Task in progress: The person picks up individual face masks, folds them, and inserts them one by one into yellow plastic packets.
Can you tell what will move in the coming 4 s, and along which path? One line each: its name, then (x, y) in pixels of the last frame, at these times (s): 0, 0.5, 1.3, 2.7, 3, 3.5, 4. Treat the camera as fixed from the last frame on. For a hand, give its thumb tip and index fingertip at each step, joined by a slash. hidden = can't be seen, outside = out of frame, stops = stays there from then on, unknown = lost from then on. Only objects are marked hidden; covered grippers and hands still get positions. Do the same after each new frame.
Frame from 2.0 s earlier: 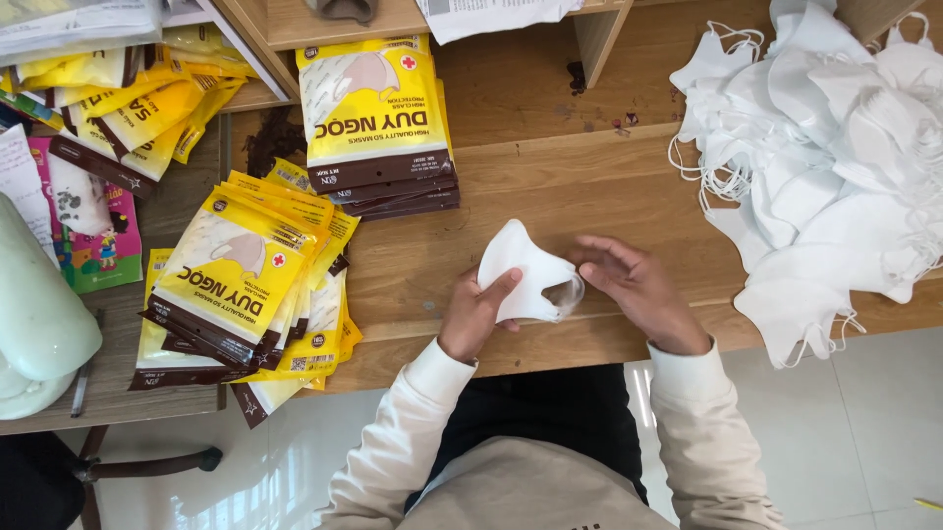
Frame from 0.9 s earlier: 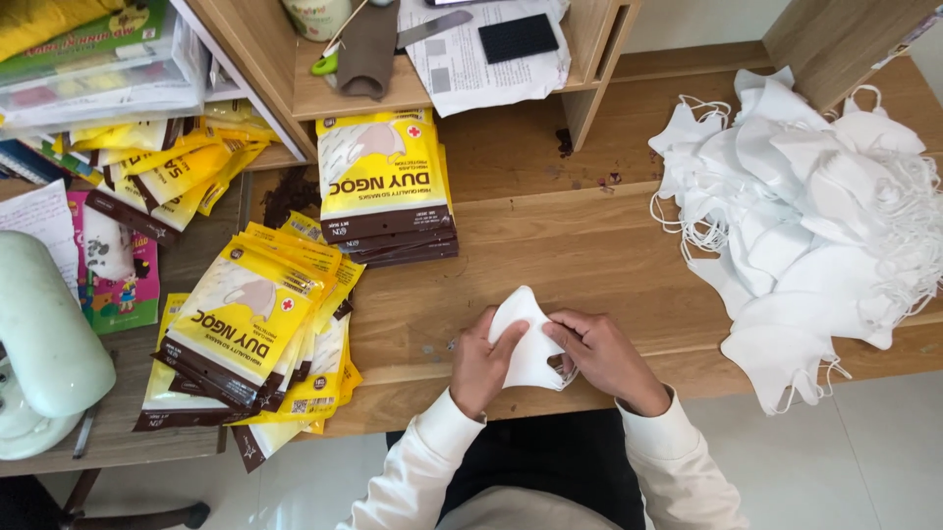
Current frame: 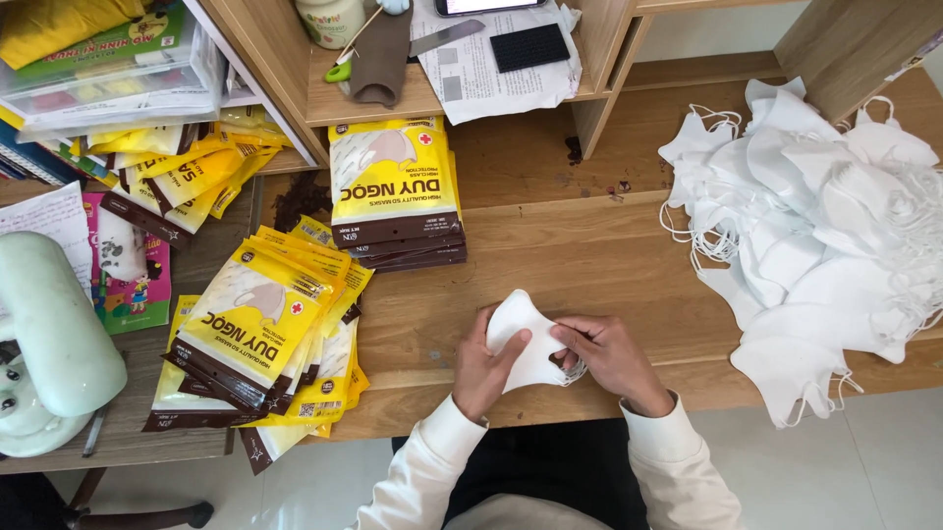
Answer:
stack of folded white face masks: (528, 342) (538, 355) (536, 376) (526, 343) stops
white face mask: (781, 259) (781, 259) (781, 259) (777, 260) (782, 256) (777, 248) (741, 265)
left hand: (527, 331)/(513, 309) (538, 340)/(533, 331) (534, 364)/(528, 332) (514, 325)/(521, 313) (517, 325)/(525, 316) (515, 325)/(526, 319) (515, 327)/(524, 328)
right hand: (556, 331)/(543, 327) (549, 335)/(544, 340) (541, 348)/(548, 367) (810, 225)/(835, 220) (808, 228)/(820, 225) (830, 222)/(821, 231) (809, 241)/(818, 247)

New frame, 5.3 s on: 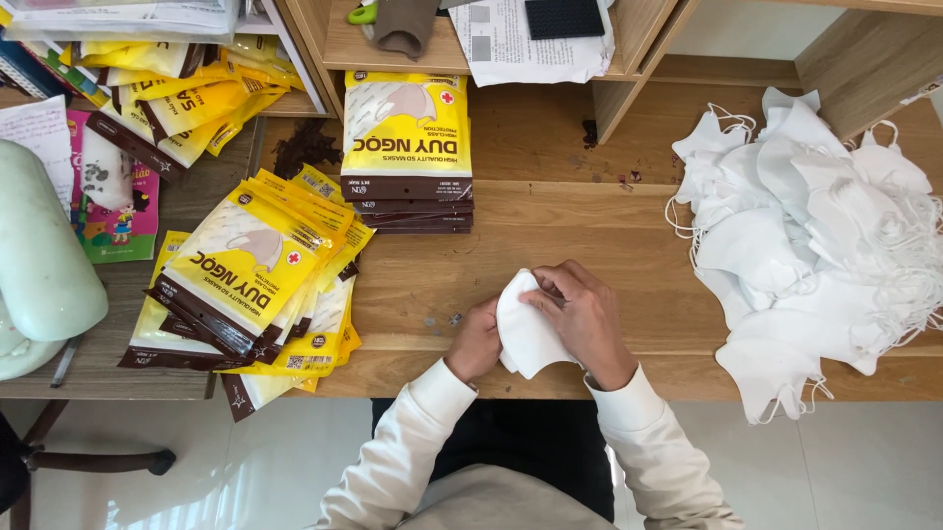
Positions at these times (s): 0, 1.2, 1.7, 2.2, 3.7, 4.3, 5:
stack of folded white face masks: (510, 336) (521, 309) (520, 328) (521, 329) (516, 313) (515, 306) (520, 313)
white face mask: (532, 327) (575, 340) (553, 323) (550, 321) (527, 309) (524, 302) hidden
left hand: (521, 320)/(531, 308) (512, 302)/(527, 286) (518, 309)/(538, 285) (519, 310)/(539, 285) (481, 277)/(514, 273) (479, 281)/(522, 295) (516, 306)/(513, 302)
right hand: (524, 295)/(533, 277) (583, 299)/(577, 314) (546, 287)/(569, 290) (545, 283)/(565, 292) (532, 293)/(535, 285) (533, 290)/(535, 277) (535, 304)/(539, 310)

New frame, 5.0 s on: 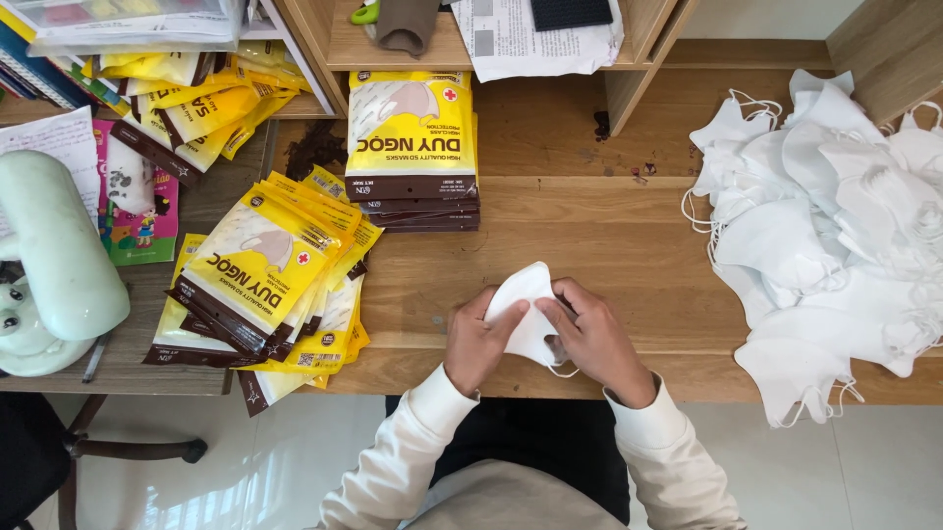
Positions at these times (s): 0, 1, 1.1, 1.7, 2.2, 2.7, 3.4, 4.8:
stack of folded white face masks: (526, 312) (525, 325) (532, 322) (531, 304) (532, 302) (505, 304) (508, 322) (525, 307)
white face mask: (768, 243) (768, 243) (768, 243) (768, 242) (739, 265) (524, 314) (524, 315) (526, 302)
left hand: (522, 305)/(519, 301) (547, 311)/(522, 276) (545, 310)/(533, 316) (527, 289)/(518, 302) (522, 292)/(525, 290) (524, 304)/(532, 290) (518, 313)/(522, 282) (539, 311)/(542, 315)
right hand: (540, 303)/(546, 309) (544, 308)/(553, 326) (543, 310)/(546, 318) (729, 266)/(747, 232) (757, 261)/(754, 254) (539, 292)/(546, 289) (539, 286)/(550, 290) (541, 283)/(548, 293)

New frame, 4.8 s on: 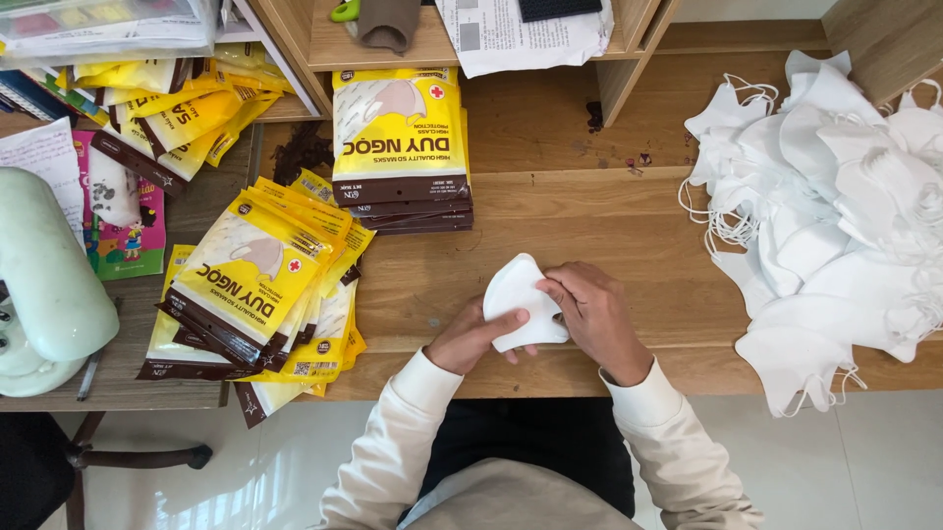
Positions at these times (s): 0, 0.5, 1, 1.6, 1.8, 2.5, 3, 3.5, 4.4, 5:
stack of folded white face masks: (522, 305) (527, 296) (529, 300) (529, 303) (531, 302) (539, 309) (536, 320) (532, 311) (527, 300) (515, 297)
white face mask: hidden hidden hidden hidden hidden hidden hidden hidden (797, 286) (655, 343)
left hand: (535, 310)/(538, 313) (542, 314)/(537, 318) (543, 293)/(543, 316) (543, 297)/(543, 323) (538, 296)/(536, 321) (545, 310)/(540, 330) (539, 313)/(531, 286) (535, 294)/(529, 301) (517, 288)/(521, 280) (515, 279)/(513, 287)
right hand: (537, 281)/(544, 290) (534, 286)/(549, 274) (536, 287)/(549, 264) (546, 285)/(541, 265) (541, 305)/(534, 272) (556, 311)/(552, 269) (554, 308)/(553, 314) (560, 309)/(556, 296) (755, 275)/(778, 254) (676, 296)/(648, 278)

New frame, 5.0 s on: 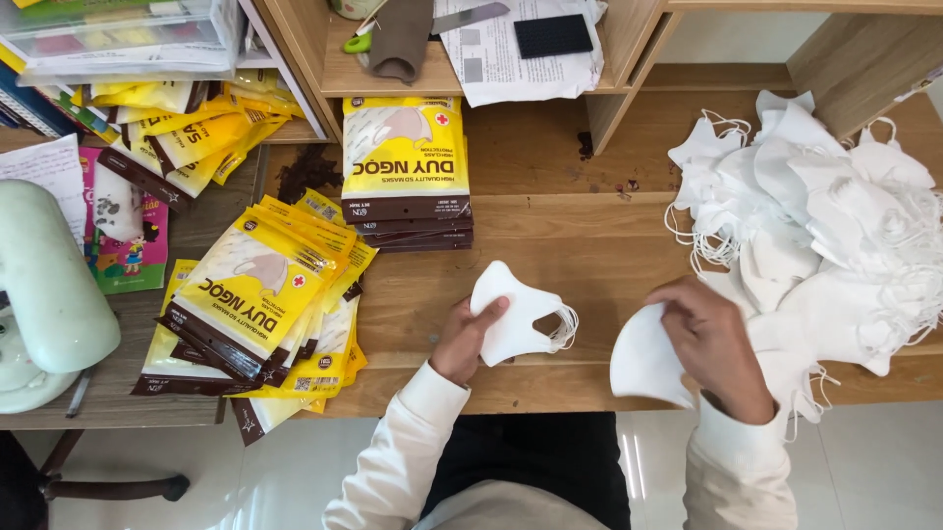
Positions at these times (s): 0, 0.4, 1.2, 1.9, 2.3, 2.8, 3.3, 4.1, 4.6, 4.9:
stack of folded white face masks: (516, 314) (518, 313) (520, 318) (507, 311) (516, 316) (520, 322) (528, 319) (518, 303) (501, 310) (497, 310)
white face mask: (650, 358) (609, 333) (626, 340) (525, 334) (523, 331) hidden hidden hidden hidden hidden
left hand: (516, 296)/(514, 304) (519, 298)/(517, 303) (514, 306)/(514, 293) (519, 316)/(531, 296) (490, 294)/(521, 293) (523, 323)/(529, 292) (533, 320)/(533, 298) (527, 309)/(534, 295) (502, 320)/(514, 304) (495, 335)/(492, 337)
right hand: (668, 313)/(641, 295) (634, 303)/(639, 280) (660, 341)/(663, 354) (542, 317)/(545, 302) (548, 314)/(548, 303) (543, 313)/(550, 301) (548, 313)/(554, 303) (534, 308)/(513, 267) (490, 322)/(502, 284) (479, 317)/(503, 269)

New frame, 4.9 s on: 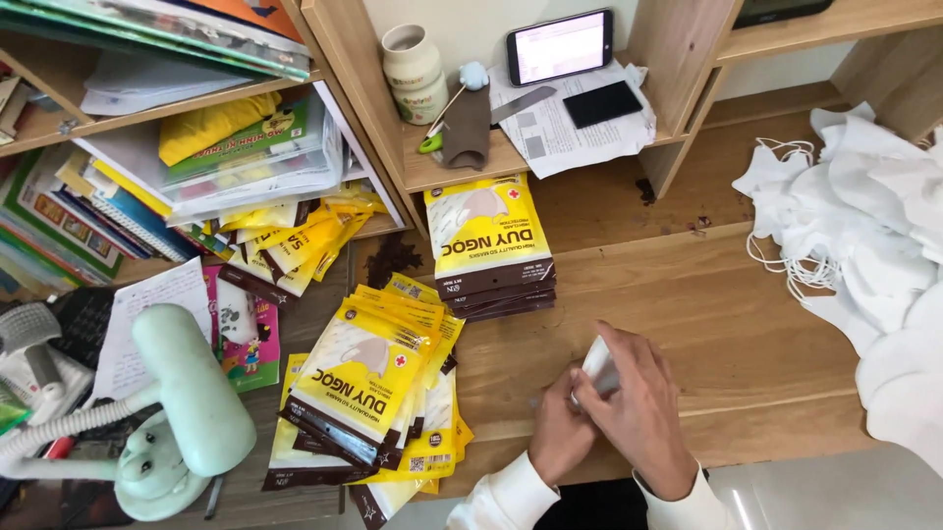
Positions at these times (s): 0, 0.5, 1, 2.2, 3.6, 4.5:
stack of folded white face masks: (597, 367) (601, 365) (623, 367) (611, 370) (623, 368) (630, 373)
left hand: (599, 392)/(596, 394) (607, 363)/(608, 362) (626, 358)/(623, 363) (612, 363)/(614, 362) (628, 363)/(624, 350) (628, 359)/(619, 351)
right hand: (579, 375)/(597, 324) (621, 352)/(623, 313) (640, 360)/(628, 354) (643, 385)/(635, 324) (641, 357)/(642, 354) (649, 353)/(639, 366)

